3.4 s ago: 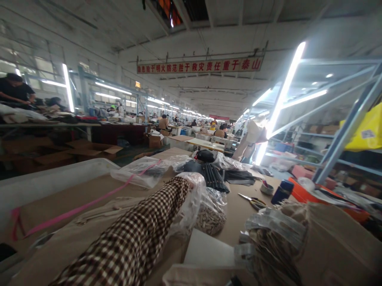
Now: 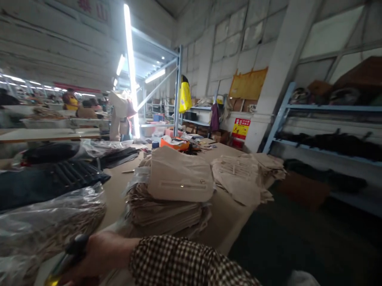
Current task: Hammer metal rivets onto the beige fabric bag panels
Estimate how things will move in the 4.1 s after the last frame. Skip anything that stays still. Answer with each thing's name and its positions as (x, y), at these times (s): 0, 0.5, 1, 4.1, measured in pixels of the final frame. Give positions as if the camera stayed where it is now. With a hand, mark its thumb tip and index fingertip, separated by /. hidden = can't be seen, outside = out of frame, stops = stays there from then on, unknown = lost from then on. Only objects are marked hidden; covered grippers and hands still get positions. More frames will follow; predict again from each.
small mallet with yellow and black head: hidden (79, 253) (75, 258) (94, 271)

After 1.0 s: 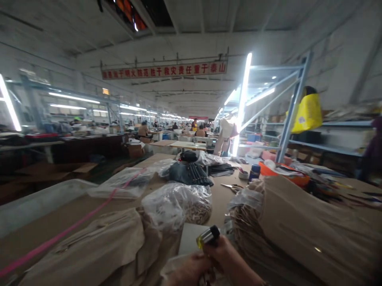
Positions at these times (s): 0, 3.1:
small mallet with yellow and black head: (209, 238) (210, 257)
beige zippered bag panel: (182, 269) outside
left hand: (218, 259)/(212, 265) (206, 273)/(200, 277)
right hand: (203, 247)/(207, 251) (209, 270)/(209, 267)

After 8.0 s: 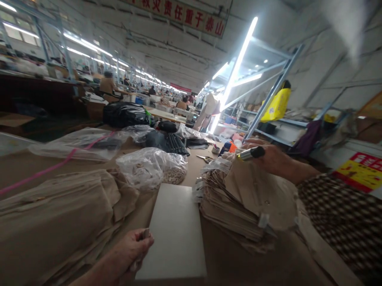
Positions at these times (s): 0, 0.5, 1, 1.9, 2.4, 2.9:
small mallet with yellow and black head: (252, 153) (218, 174) (189, 197) (184, 201) (179, 210) (178, 213)
beige zippered bag panel: (263, 191) (187, 248) (172, 275) (177, 274) (178, 278) (178, 281)
bunch of small beige zipper pulls: (144, 236) (103, 243) (160, 225) hidden hidden hidden
left hand: (159, 236)/(147, 245) (123, 223)/(113, 230) (173, 232)/(162, 238) (184, 213)/(178, 218) (183, 222)/(175, 226) (182, 219)/(174, 226)
right hand: (249, 154)/(242, 154) (209, 179)/(211, 182) (178, 208)/(183, 211) (182, 216)/(184, 212) (178, 222)/(180, 223) (181, 222)/(179, 223)

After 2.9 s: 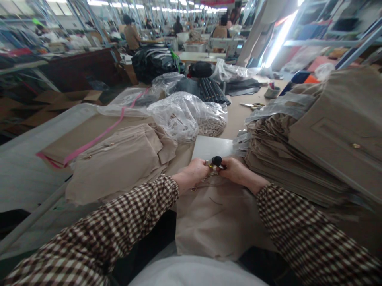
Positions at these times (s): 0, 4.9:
small mallet with yellow and black head: (216, 163) (234, 141)
beige zippered bag panel: (217, 214) (110, 165)
left hand: (221, 169)/(211, 174) (225, 151)/(222, 153)
right hand: (219, 171)/(217, 172) (239, 138)/(233, 139)

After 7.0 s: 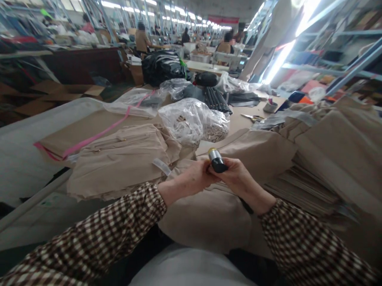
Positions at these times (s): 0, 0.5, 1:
small mallet with yellow and black head: (217, 160) (222, 167) (213, 174)
left hand: (219, 179)/(220, 176) (220, 174)/(213, 179) (212, 178)/(205, 180)
right hand: (209, 169)/(210, 170) (214, 176)/(217, 177) (214, 180)/(215, 183)

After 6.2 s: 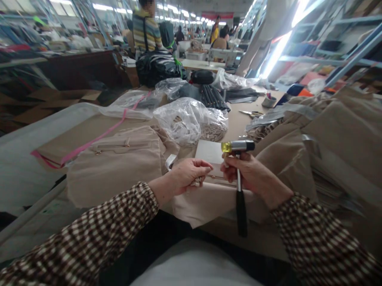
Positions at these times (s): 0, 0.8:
small mallet with yellow and black head: (238, 148) (218, 165)
left hand: (217, 169)/(213, 169) (216, 175)/(210, 177)
right hand: (221, 160)/(223, 161) (210, 174)/(215, 176)

